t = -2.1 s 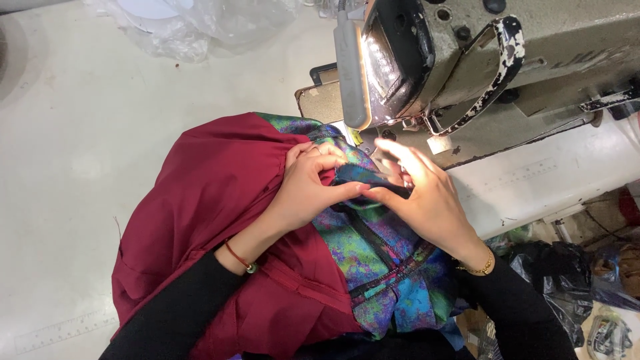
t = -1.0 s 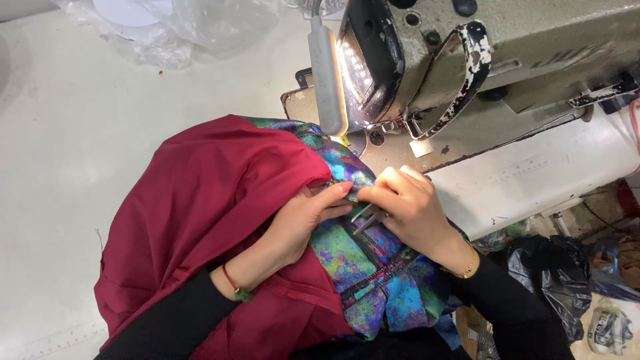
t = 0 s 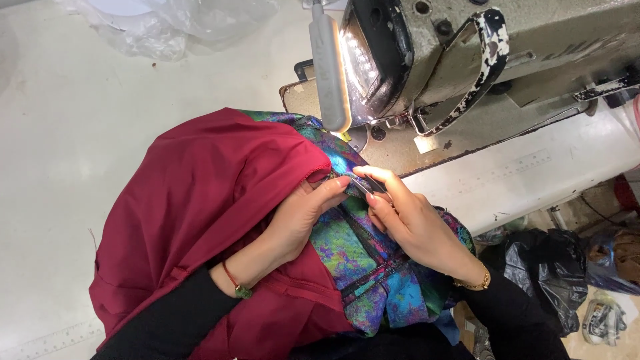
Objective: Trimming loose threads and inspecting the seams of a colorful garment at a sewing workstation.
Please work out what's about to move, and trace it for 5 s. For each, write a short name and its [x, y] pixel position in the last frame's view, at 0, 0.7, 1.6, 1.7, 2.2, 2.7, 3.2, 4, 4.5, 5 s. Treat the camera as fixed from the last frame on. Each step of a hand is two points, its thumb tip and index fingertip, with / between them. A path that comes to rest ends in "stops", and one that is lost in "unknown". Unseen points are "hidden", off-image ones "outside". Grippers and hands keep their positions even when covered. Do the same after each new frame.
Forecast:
black metal thread snips: [374, 192] [374, 192] [376, 186] [374, 188] [373, 187] [373, 186] [373, 187] [402, 188] [385, 177] [399, 179]
left hand: [345, 180]/[355, 180] [344, 178]/[354, 179] [344, 179]/[351, 169] stops
right hand: [374, 197]/[354, 173] [374, 198]/[355, 172] [378, 191]/[362, 174] [376, 193]/[361, 172] [375, 194]/[362, 172] [375, 191]/[362, 172] [374, 192]/[360, 168] [380, 184]/[377, 188] [364, 174]/[371, 173] [394, 187]/[390, 171]

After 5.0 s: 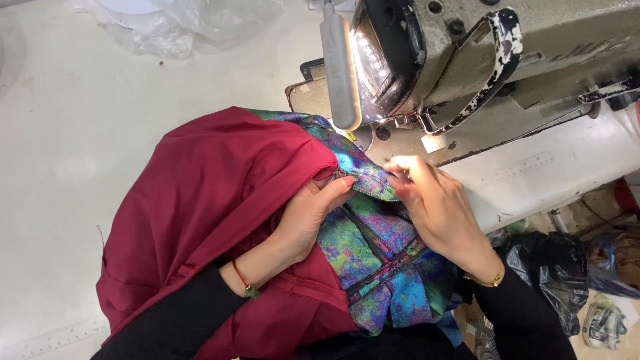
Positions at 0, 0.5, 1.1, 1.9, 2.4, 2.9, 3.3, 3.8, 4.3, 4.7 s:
multicolored garment with burgundy lining: [280, 228] [280, 227] [280, 227] [281, 227] [281, 229] [280, 230] [280, 231] [281, 232] [290, 255] [244, 272]
black metal thread snips: [402, 177] [389, 193] [383, 185] [384, 184] [386, 178] [423, 175] [408, 190] [402, 189] [454, 170] [492, 202]
left hand: [353, 182]/[356, 165] [350, 183]/[354, 173] [350, 185]/[356, 173] [350, 186]/[354, 174] [351, 187]/[356, 176] [349, 189]/[351, 171] [345, 187]/[350, 178] [347, 187]/[351, 179] [326, 167]/[349, 149] [232, 175]/[237, 160]
right hand: [397, 184]/[392, 170] [396, 199]/[372, 179] [385, 193]/[367, 173] [385, 192]/[365, 176] [364, 179]/[366, 168] [408, 172]/[404, 183] [387, 194]/[392, 177] [379, 188]/[383, 186] [437, 175]/[444, 147] [393, 256]/[382, 226]

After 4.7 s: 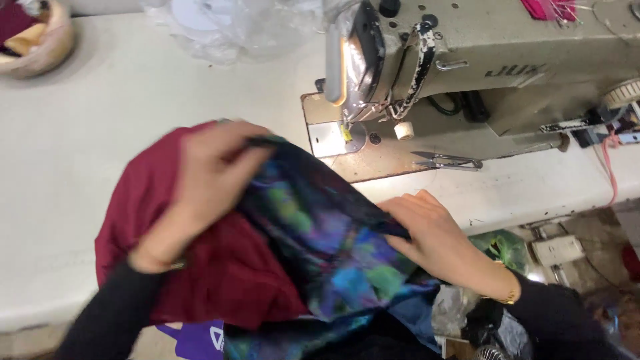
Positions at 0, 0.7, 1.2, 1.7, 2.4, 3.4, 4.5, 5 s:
multicolored garment with burgundy lining: [265, 235] [70, 223] [111, 240] [176, 205] [179, 207] [204, 202] [210, 206] [224, 204]
right hand: [384, 238]/[376, 211] [205, 338]/[179, 285] [107, 79]/[123, 81] [339, 196]/[326, 175] [295, 117]/[293, 123] [339, 132]/[335, 151] [337, 157]/[353, 178] [347, 158]/[381, 176]

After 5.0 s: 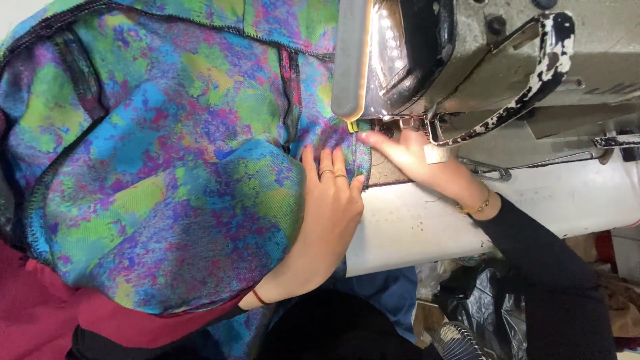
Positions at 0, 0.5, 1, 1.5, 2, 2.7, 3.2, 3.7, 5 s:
multicolored garment with burgundy lining: [180, 170] [185, 176] [194, 177] [197, 176] [196, 178] [191, 176] [189, 176] [195, 185] [190, 187]
left hand: [363, 180]/[348, 171] [362, 175]/[353, 171] [366, 176]/[358, 172] [366, 175]/[358, 172] [363, 176]/[357, 173] [361, 176]/[355, 172] [360, 177]/[358, 170] [352, 188]/[345, 169] [358, 190]/[349, 157]
right hand: [351, 131]/[386, 154] [366, 146]/[358, 139] [364, 130]/[376, 118] [372, 142]/[381, 127] [358, 129]/[373, 127] [363, 133]/[370, 128] [358, 130]/[365, 111] [373, 192]/[366, 168] [368, 179]/[364, 174]

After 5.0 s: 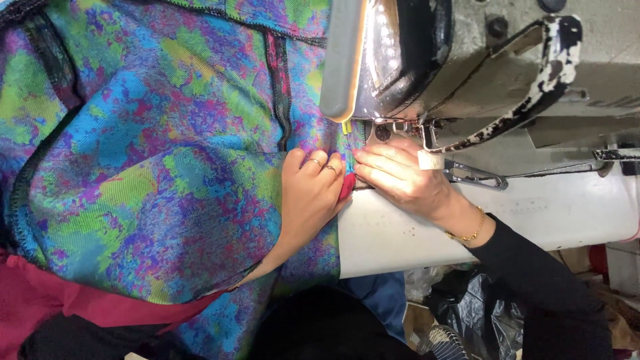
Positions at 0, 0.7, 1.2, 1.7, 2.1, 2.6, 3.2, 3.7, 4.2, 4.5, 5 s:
multicolored garment with burgundy lining: [175, 175] [175, 170] [172, 169] [169, 166] [173, 160] [170, 161] [173, 161] [173, 153] [174, 161] [174, 164] [169, 161]
left hand: [351, 187]/[343, 152] [356, 191]/[348, 147] [348, 187]/[341, 147] [355, 190]/[347, 149] [356, 191]/[350, 149] [358, 192]/[350, 151] [356, 186]/[351, 145] [355, 175]/[350, 137] [350, 175]/[340, 148] stops
right hand: [359, 176]/[356, 170] [365, 163]/[362, 159] [344, 145]/[351, 151] [367, 155]/[363, 142] [351, 146]/[356, 144] [368, 162]/[346, 145] [373, 166]/[355, 144] [370, 159]/[353, 136] [359, 181]/[355, 159] [353, 184]/[352, 149] [356, 175]/[352, 143]

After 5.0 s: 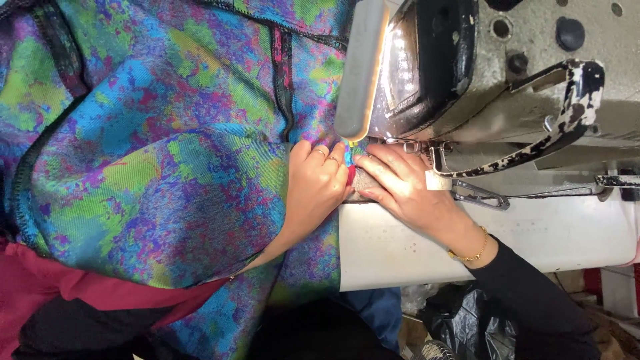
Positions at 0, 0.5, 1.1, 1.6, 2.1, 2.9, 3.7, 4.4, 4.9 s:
multicolored garment with burgundy lining: [175, 168] [176, 159] [174, 156] [182, 159] [185, 154] [178, 153] [175, 154] [173, 153] [164, 172]
left hand: [357, 186]/[342, 159] [355, 169]/[343, 151] [354, 167]/[342, 144] [365, 172]/[347, 157] [364, 167]/[345, 163] [354, 156]/[345, 152] [353, 166]/[335, 172] [350, 160]/[335, 164] [344, 182]/[331, 163]
right hand: [361, 191]/[358, 159] [362, 181]/[356, 147] [369, 179]/[358, 153] [373, 188]/[364, 158] [370, 179]/[361, 150] [435, 188]/[440, 163] [575, 212]/[584, 177] unknown

